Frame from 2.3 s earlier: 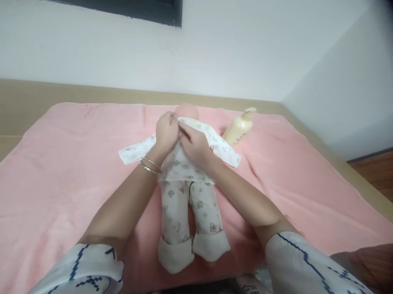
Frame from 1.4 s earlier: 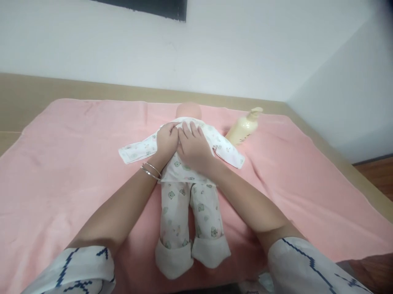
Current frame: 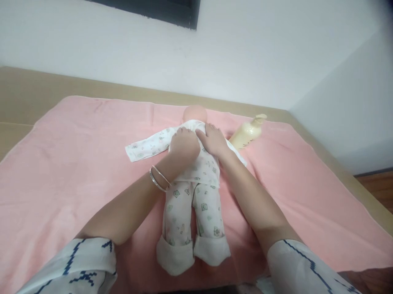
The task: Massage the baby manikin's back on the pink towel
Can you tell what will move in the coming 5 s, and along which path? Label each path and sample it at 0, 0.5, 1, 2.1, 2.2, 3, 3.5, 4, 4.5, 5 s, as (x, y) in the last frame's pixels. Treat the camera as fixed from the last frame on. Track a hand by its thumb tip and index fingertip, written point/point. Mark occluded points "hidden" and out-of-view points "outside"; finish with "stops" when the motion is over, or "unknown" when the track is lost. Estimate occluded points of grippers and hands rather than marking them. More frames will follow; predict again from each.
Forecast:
left hand: (194, 143)/(194, 144) (190, 131)/(190, 136) (193, 141)/(193, 143) (190, 131)/(188, 131) (189, 137)/(189, 137) (190, 129)/(189, 134) (189, 138)/(189, 142) (190, 136)/(192, 141) (190, 130)/(189, 134) (191, 130)/(189, 132)
right hand: (198, 129)/(202, 128) (195, 140)/(202, 133) (199, 131)/(200, 128) (197, 133)/(201, 125) (197, 133)/(200, 127) (196, 138)/(198, 136) (197, 134)/(197, 134) (198, 134)/(199, 135) (197, 139)/(196, 139) (197, 134)/(198, 128)

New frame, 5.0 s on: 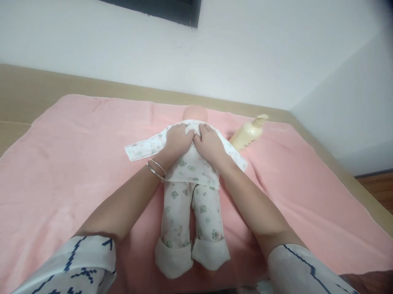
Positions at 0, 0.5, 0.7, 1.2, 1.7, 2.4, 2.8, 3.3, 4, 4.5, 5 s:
left hand: (191, 130)/(189, 132) (189, 143)/(191, 147) (188, 140)/(189, 146) (188, 130)/(188, 135) (189, 140)/(189, 144) (190, 130)/(190, 130) (190, 130)/(189, 124) stops
right hand: (197, 134)/(198, 128) (197, 133)/(200, 124) (197, 133)/(199, 129) (197, 137)/(198, 136) (197, 132)/(197, 130) (196, 140)/(197, 132) (199, 129)/(198, 125) (194, 136)/(188, 127) (201, 133)/(194, 119) (199, 134)/(192, 122) (198, 141)/(192, 131)

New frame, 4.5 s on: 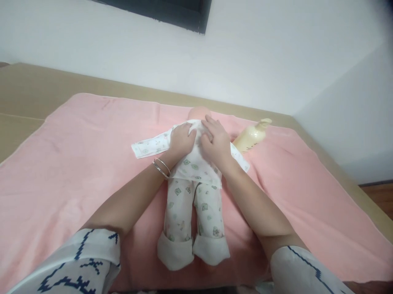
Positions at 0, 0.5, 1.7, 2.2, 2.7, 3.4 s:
left hand: (193, 129)/(194, 127) (193, 130)/(193, 124) (189, 129)/(193, 127) (194, 85)/(205, 93) (248, 87)/(254, 105) (211, 104)/(222, 114)
right hand: (203, 135)/(196, 123) (202, 142)/(196, 132) (196, 132)/(198, 123) (241, 102)/(236, 89) (269, 96)/(260, 91) (253, 112)/(243, 119)

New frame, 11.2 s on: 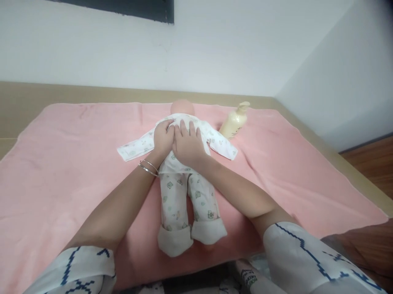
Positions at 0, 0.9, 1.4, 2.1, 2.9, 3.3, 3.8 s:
left hand: (171, 127)/(175, 121) (171, 126)/(174, 120) (174, 124)/(176, 122) (176, 125)/(176, 123) (178, 130)/(181, 134) (176, 128)/(179, 125) (177, 127)/(175, 120)
right hand: (175, 140)/(177, 125) (176, 140)/(175, 126) (184, 125)/(190, 119) (184, 129)/(190, 126) (185, 128)/(190, 120) (183, 133)/(185, 125) (183, 130)/(185, 119)

